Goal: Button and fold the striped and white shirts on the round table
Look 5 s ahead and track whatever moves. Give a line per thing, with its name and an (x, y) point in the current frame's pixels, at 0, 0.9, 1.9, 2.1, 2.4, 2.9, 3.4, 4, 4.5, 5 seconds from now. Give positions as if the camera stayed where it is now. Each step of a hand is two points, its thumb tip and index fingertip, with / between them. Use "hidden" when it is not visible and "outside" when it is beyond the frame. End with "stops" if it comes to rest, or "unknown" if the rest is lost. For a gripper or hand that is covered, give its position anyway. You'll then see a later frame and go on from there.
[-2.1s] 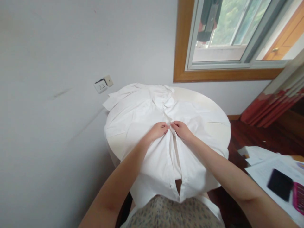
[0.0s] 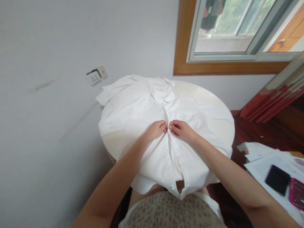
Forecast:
white button-up shirt: (169, 134) (168, 135) (169, 134) (169, 134) (170, 137) (171, 139) (171, 140) (174, 139) (173, 134) (174, 134)
left hand: (168, 124)/(166, 131) (167, 124)/(165, 130) (167, 129)/(166, 129) (166, 129)/(166, 130) (167, 133)/(166, 135) (169, 153)/(166, 150) (171, 152)/(168, 155) (175, 129)/(171, 136) (177, 139)/(174, 144) (175, 139)/(172, 144)
right hand: (169, 127)/(170, 130) (167, 125)/(169, 131) (169, 125)/(171, 130) (168, 125)/(171, 130) (172, 129)/(172, 131) (180, 156)/(180, 149) (180, 153)/(180, 151) (179, 132)/(178, 135) (181, 138)/(178, 137) (181, 138)/(178, 138)

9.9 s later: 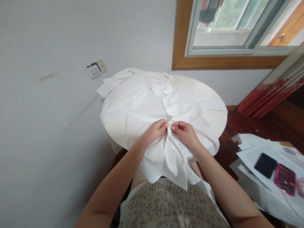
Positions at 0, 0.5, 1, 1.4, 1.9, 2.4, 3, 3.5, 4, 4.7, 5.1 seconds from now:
white button-up shirt: (169, 119) (169, 119) (169, 119) (168, 119) (169, 119) (168, 119) (168, 119) (168, 124) (170, 128) (171, 131) (171, 132)
left hand: (169, 125)/(168, 129) (169, 124)/(167, 129) (168, 125)/(166, 129) (167, 125)/(167, 129) (170, 126)/(170, 129) (171, 128)/(169, 132) (171, 129)/(169, 132) (169, 148)/(167, 153) (176, 158)/(173, 162) (175, 158)/(173, 169) (176, 159)/(174, 170)
right hand: (172, 127)/(171, 128) (172, 127)/(171, 129) (170, 129)/(171, 129) (172, 126)/(172, 129) (171, 125)/(174, 133) (171, 126)/(173, 133) (172, 123)/(176, 132) (180, 153)/(184, 154) (182, 160)/(180, 162) (184, 166)/(177, 161) (186, 165)/(180, 164)

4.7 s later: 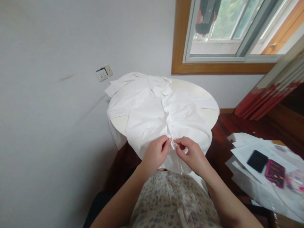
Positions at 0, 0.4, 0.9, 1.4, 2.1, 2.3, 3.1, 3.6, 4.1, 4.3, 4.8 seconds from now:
white button-up shirt: (167, 121) (167, 121) (167, 120) (167, 120) (166, 118) (167, 118) (165, 119) (164, 124) (163, 122) (164, 119) (170, 114)
left hand: (170, 141)/(168, 150) (171, 141)/(169, 150) (170, 141)/(168, 149) (171, 140)/(171, 149) (170, 136)/(170, 146) (171, 137)/(170, 146) (153, 122)/(151, 129) (142, 91)/(140, 88) (144, 91)/(143, 91) (138, 78)/(135, 78) (122, 42)/(116, 43)
right hand: (177, 147)/(172, 144) (178, 146)/(174, 145) (176, 146)/(170, 144) (177, 142)/(172, 142) (175, 140)/(172, 140) (174, 138)/(174, 142) (187, 114)/(183, 117) (180, 90)/(180, 87) (175, 91)/(177, 91) (184, 76)/(184, 75) (211, 34)/(216, 35)

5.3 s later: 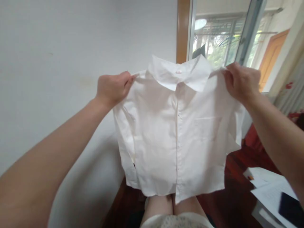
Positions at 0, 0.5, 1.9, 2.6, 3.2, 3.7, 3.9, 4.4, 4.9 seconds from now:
white button-up shirt: (178, 134) (178, 136) (172, 153) stops
left hand: (133, 78)/(126, 83) (139, 82)/(132, 82) (164, 128)/(164, 127) (165, 130)/(165, 126) (165, 130)/(168, 128) (165, 130)/(168, 128) (166, 129)/(168, 128) stops
right hand: (224, 72)/(227, 70) (206, 73)/(211, 71) (169, 128)/(169, 128) (167, 130)/(169, 129) (168, 130)/(170, 128) (172, 129)/(170, 128) stops

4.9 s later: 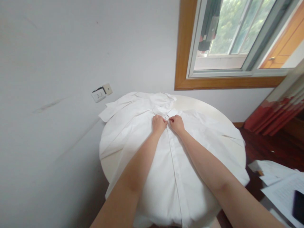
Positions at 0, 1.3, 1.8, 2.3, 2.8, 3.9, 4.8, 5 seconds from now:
left hand: (166, 121)/(164, 121) (163, 121)/(166, 118) (163, 121)/(166, 117) (163, 121)/(166, 117) (162, 121)/(166, 118) (162, 140)/(159, 131) (146, 139)/(144, 132) (160, 132)/(160, 125)
right hand: (172, 121)/(170, 120) (171, 122)/(168, 118) (172, 121)/(168, 120) (170, 121)/(169, 119) (166, 135)/(169, 125) (176, 141)/(178, 132) (198, 137)/(200, 129) unknown

